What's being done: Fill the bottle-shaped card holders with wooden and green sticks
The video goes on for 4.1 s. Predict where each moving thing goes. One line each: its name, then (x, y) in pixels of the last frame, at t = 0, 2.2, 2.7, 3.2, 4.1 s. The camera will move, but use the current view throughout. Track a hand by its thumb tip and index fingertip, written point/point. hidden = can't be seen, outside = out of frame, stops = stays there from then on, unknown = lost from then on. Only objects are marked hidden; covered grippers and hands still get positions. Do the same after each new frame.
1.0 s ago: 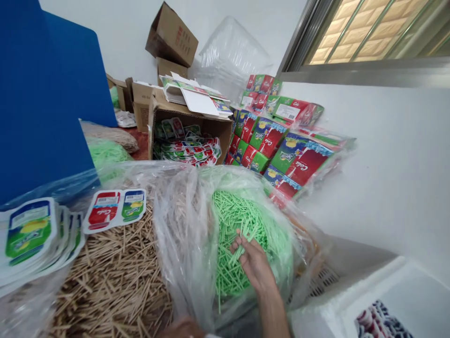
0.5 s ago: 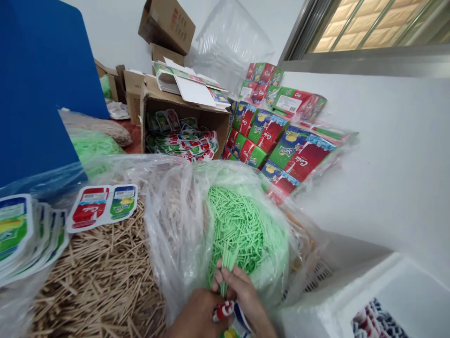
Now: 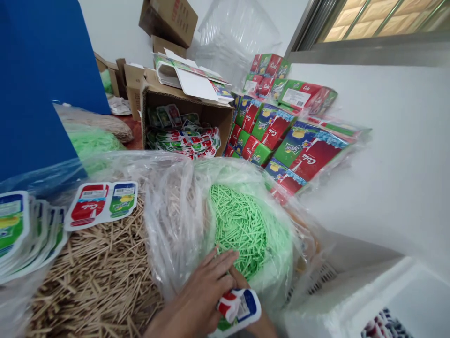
bottle-shaped Cola/Sprite card holder: (236, 312) hidden hidden outside hidden
small bunch of green sticks: hidden (234, 282) (206, 316) (161, 327) (165, 319)
right hand: (220, 294)/(216, 263) (232, 279)/(218, 279) (197, 310)/(180, 313) (154, 328)/outside (157, 326)/(146, 335)

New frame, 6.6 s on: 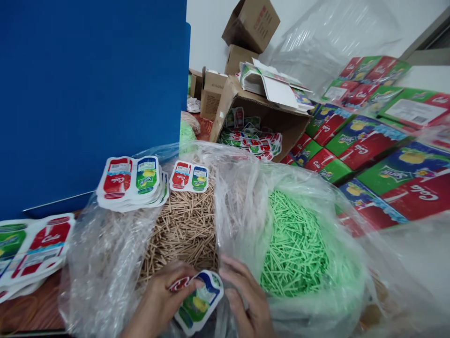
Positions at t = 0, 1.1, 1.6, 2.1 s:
bottle-shaped Cola/Sprite card holder: (191, 297) (139, 267) (108, 211) (130, 183)
left hand: (200, 279)/(199, 286) (136, 248)/(134, 257) (88, 195)/(92, 198) (112, 169)/(111, 165)
right hand: (223, 287)/(211, 276) (159, 258)/(156, 255) (123, 209)/(123, 197) (137, 179)/(143, 169)

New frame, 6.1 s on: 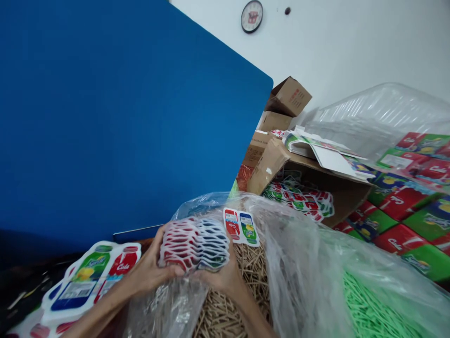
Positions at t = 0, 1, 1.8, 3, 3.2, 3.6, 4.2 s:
stack of bottle-shaped card holders: (194, 245) (402, 280) hidden hidden hidden hidden hidden
right hand: (192, 279)/(216, 227) outside/(416, 263) unknown

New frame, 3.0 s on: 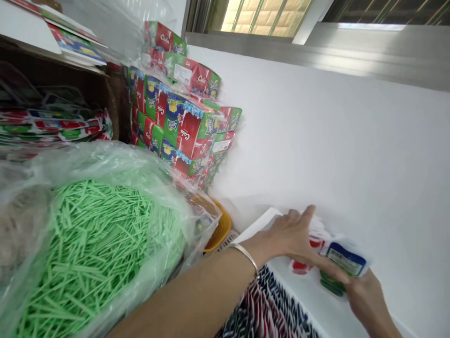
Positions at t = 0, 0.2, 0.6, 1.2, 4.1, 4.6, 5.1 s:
stack of bottle-shaped card holders: (328, 255) (316, 256) (309, 248) (314, 244) hidden hidden hidden
left hand: (338, 283)/(313, 207) (307, 269)/(324, 207) (306, 269)/(313, 217) (299, 251)/(325, 226) outside unknown
right hand: (323, 255)/(329, 252) (312, 258)/(327, 244) (306, 250)/(305, 241) unknown

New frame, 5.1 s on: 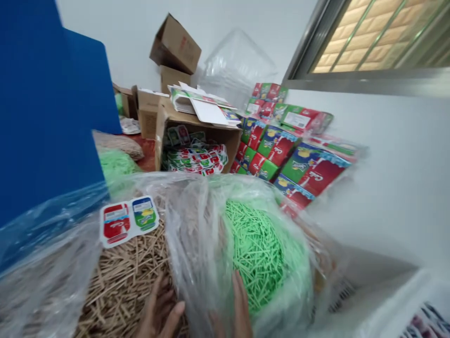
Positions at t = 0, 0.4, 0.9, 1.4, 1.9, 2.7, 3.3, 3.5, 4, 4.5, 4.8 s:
left hand: (171, 297)/(160, 274) (201, 273)/(160, 257) (219, 307)/(229, 282) (223, 326)/(226, 324) (229, 336)/(232, 327) outside/(232, 334) outside/(235, 335) outside/(234, 335) outside/(232, 332) outside/(232, 335) outside
right hand: (217, 307)/(233, 277) outside/(192, 283) (252, 337)/(245, 332) (256, 287)/(254, 263) (259, 307)/(239, 290) (245, 309)/(233, 285) (247, 279)/(245, 273) (237, 283)/(232, 274) (261, 268)/(255, 265) (244, 290)/(241, 277) (254, 293)/(248, 283)

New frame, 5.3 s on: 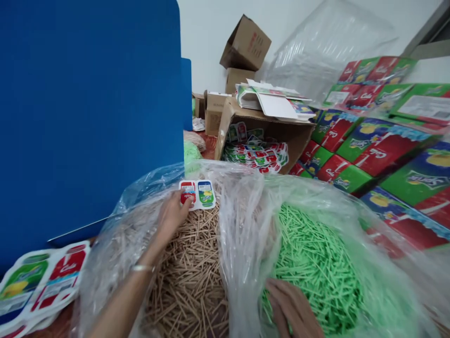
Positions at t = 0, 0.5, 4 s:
bottle-shaped Cola/Sprite card holder: (197, 194) (192, 191) (203, 316)
left hand: (189, 197)/(186, 193) (183, 186)/(181, 187) (194, 283)/(187, 277)

